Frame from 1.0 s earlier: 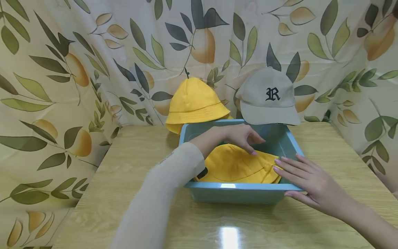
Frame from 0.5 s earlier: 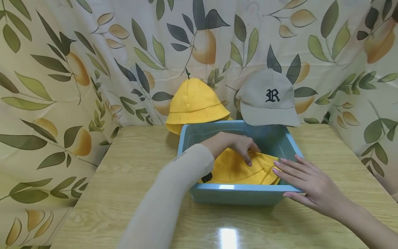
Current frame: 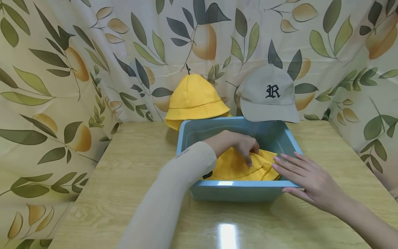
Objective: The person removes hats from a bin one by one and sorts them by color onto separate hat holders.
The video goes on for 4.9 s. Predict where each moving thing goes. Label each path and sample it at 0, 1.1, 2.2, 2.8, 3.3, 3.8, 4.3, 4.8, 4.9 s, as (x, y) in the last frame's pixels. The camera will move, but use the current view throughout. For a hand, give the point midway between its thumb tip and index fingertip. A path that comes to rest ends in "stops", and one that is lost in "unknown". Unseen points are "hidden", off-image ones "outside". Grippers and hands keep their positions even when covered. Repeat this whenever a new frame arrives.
yellow bucket hat: (240, 166) (233, 158) (228, 142) (221, 140) (219, 137) (218, 130) (220, 117) (217, 118) (216, 117)
left hand: (261, 161) (248, 146) (229, 127) (217, 123) (216, 120) (212, 115) (202, 103) (193, 124) (195, 128)
right hand: (285, 178) (285, 177) (285, 177) (275, 159) (240, 119) (242, 128) (247, 108) (241, 93) (239, 92)

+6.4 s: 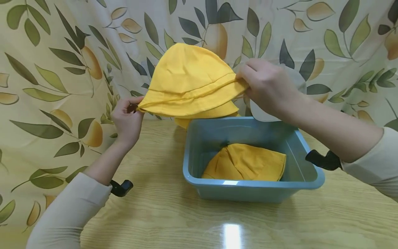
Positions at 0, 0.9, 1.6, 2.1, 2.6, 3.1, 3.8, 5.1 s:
yellow bucket hat: (190, 82) (177, 45) (198, 66) (203, 87) (204, 96) stops
left hand: (152, 99) (145, 65) (172, 84) (182, 106) (184, 116) (187, 119) (194, 131) (219, 124)
right hand: (248, 78) (229, 44) (239, 67) (240, 92) (240, 104) (241, 107) (248, 120) (283, 166)

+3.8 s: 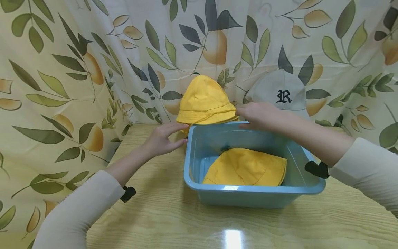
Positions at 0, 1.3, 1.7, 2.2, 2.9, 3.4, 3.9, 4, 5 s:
left hand: (195, 135) (219, 128) (237, 127) (255, 129) (269, 114) (280, 127) (281, 146) (280, 147) (278, 162)
right hand: (247, 124) (283, 170) (296, 177) (294, 182) (290, 183) stops

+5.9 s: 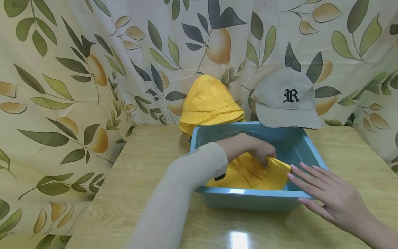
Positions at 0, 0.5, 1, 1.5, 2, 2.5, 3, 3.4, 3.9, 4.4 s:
yellow bucket hat: (252, 174) (244, 164) (239, 161) (233, 157) (237, 150) (232, 146) (233, 145) (238, 142) (244, 132) (253, 110)
left hand: (275, 167) (268, 151) (255, 145) (242, 139) (236, 130) (222, 126) (226, 123) (228, 119) (229, 110) (221, 120)
right hand: (300, 188) (300, 188) (299, 189) (301, 189) (299, 187) (296, 161) (267, 130) (255, 129) (267, 109) (282, 70)

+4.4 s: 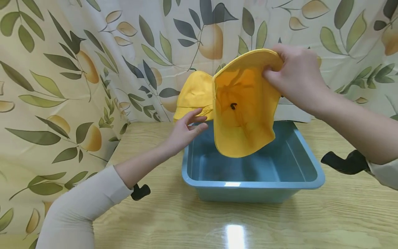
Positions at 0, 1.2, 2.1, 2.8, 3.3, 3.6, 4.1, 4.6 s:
yellow bucket hat: (244, 104) (192, 76) (165, 49) (195, 58) (200, 76) (201, 88) (202, 98) (203, 97)
left hand: (214, 116) (179, 107) (130, 70) (167, 74) (179, 91) (181, 102) (182, 114) (183, 113)
right hand: (272, 66) (220, 49) (218, 43) (244, 57) (245, 78) (243, 90) (239, 102) (241, 106)

